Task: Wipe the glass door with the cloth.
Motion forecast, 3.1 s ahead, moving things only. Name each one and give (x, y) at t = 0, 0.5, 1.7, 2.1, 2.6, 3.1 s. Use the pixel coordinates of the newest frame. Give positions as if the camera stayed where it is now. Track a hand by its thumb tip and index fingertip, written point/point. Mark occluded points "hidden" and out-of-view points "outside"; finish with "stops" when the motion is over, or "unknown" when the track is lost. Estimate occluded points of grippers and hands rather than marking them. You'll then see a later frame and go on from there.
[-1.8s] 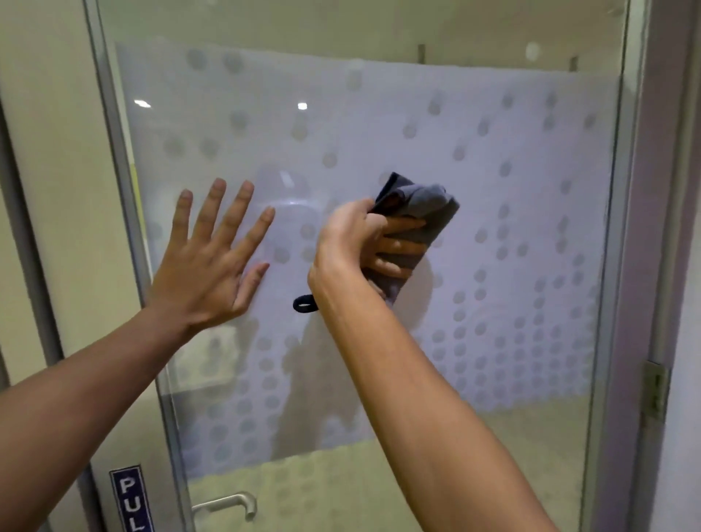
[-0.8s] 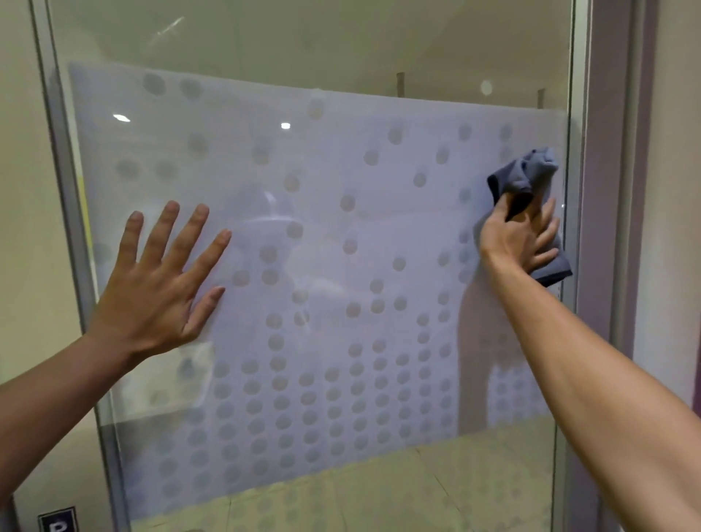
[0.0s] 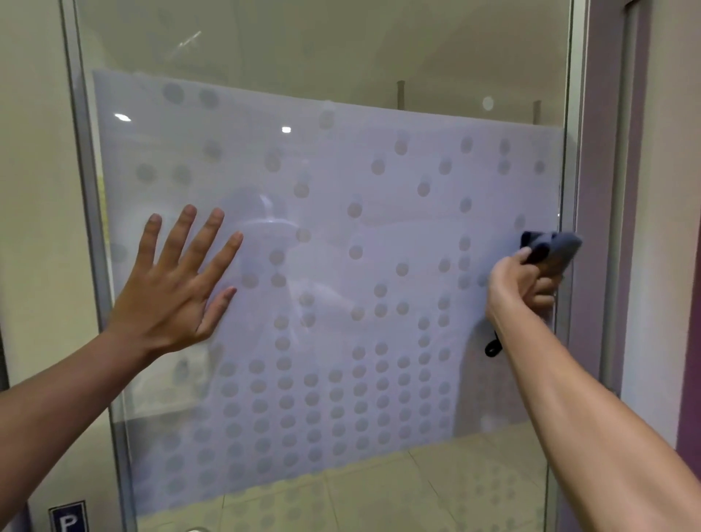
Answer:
gray cloth with black trim: (547, 260) (362, 199) (259, 513) (273, 465) (242, 366) (216, 260)
left hand: (231, 284)/(229, 227) (223, 278)/(219, 222) (219, 275)/(219, 220) (209, 289)/(212, 232) (130, 285)/(103, 216) (106, 278)/(80, 216)
right hand: (526, 251)/(524, 273) (331, 225)/(336, 163) (281, 526)/(228, 505) (287, 481)/(235, 461) (231, 404)/(198, 358) (180, 290)/(169, 234)

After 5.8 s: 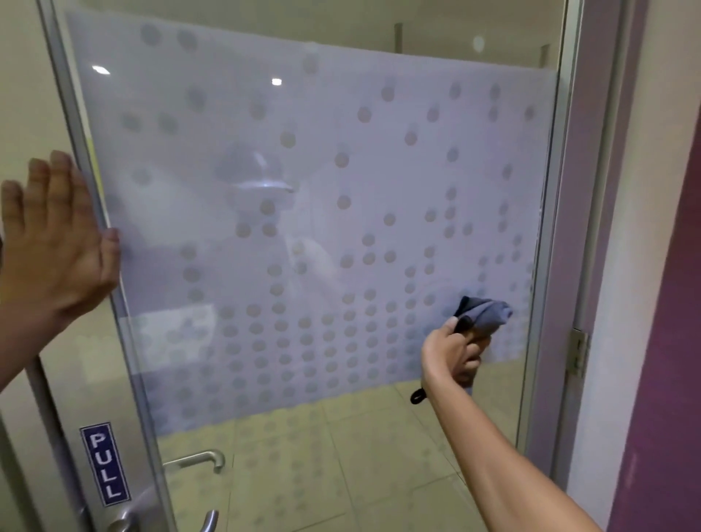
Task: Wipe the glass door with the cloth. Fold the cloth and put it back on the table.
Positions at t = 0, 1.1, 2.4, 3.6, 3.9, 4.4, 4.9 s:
gray cloth with black trim: (478, 327) (264, 371) outside hidden hidden hidden hidden
left hand: (117, 228)/(66, 165) (76, 325)/(75, 281) outside unknown
right hand: (452, 322)/(464, 338) (266, 387)/(290, 348) outside unknown

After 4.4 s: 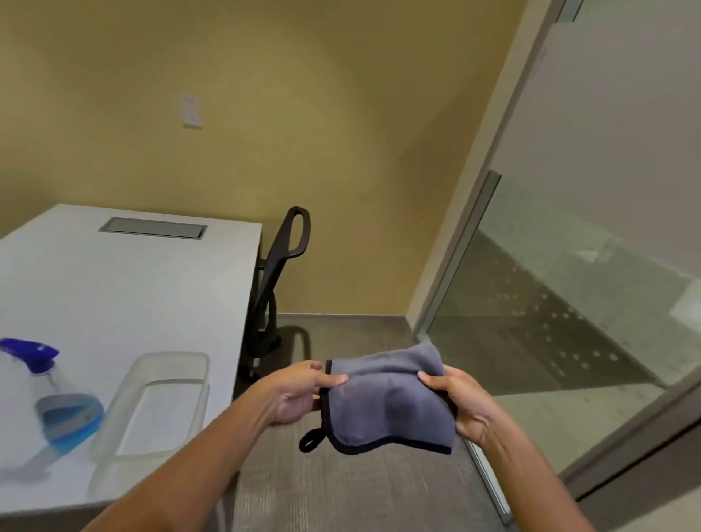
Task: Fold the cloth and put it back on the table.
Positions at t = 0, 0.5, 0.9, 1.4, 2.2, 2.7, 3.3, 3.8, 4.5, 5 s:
gray cloth with black trim: (386, 400) (348, 354) (344, 347) (297, 360) (145, 351) (127, 340) (132, 347) (170, 364) (165, 374) (170, 382)
left hand: (349, 384)/(331, 365) (303, 365)/(276, 317) (276, 343)/(292, 339) (220, 361)/(236, 355) (134, 319)/(132, 300) (108, 318)/(109, 303) (122, 315)/(126, 299) (149, 347)/(161, 345) (150, 364)/(157, 359) (161, 407)/(157, 382)
right hand: (416, 382)/(409, 374) (381, 351)/(378, 328) (388, 333)/(397, 328) (332, 324)/(330, 312) (148, 341)/(175, 276) (171, 357)/(140, 306) (149, 336)/(159, 313) (178, 344)/(168, 338) (184, 351)/(176, 359) (186, 392)/(186, 374)

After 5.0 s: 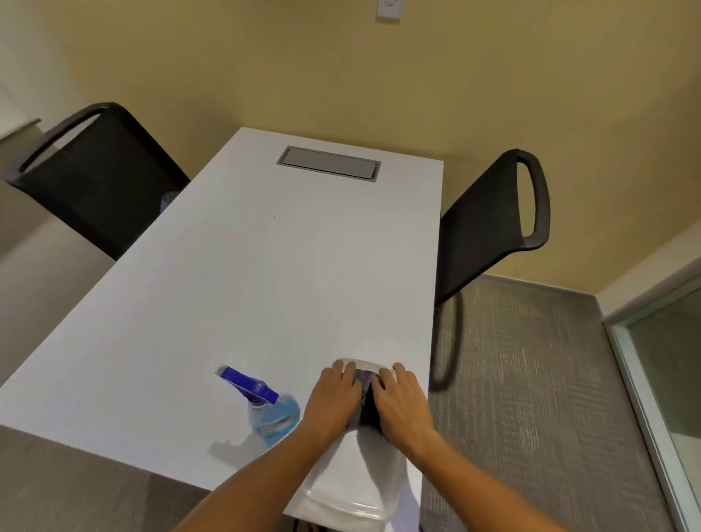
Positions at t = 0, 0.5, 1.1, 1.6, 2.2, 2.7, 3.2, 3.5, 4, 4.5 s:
blue spray bottle: (267, 408) (267, 408) (267, 408) (267, 408) (267, 408) (267, 408) (265, 405) (270, 385) (346, 405) (353, 450)
left hand: (360, 436)/(351, 395) (372, 445)/(374, 394) (368, 438)/(371, 391) (359, 417)/(348, 387) (319, 438)/(298, 427) (303, 456)/(305, 444) (301, 458)/(306, 450) stops
right hand: (386, 425)/(385, 400) (357, 450)/(373, 395) (357, 438)/(375, 388) (363, 428)/(363, 377) (325, 405)/(320, 350) (263, 424)/(280, 354) (249, 417)/(260, 393) (252, 396)/(274, 372) (330, 412)/(346, 393) (336, 462)/(351, 441)

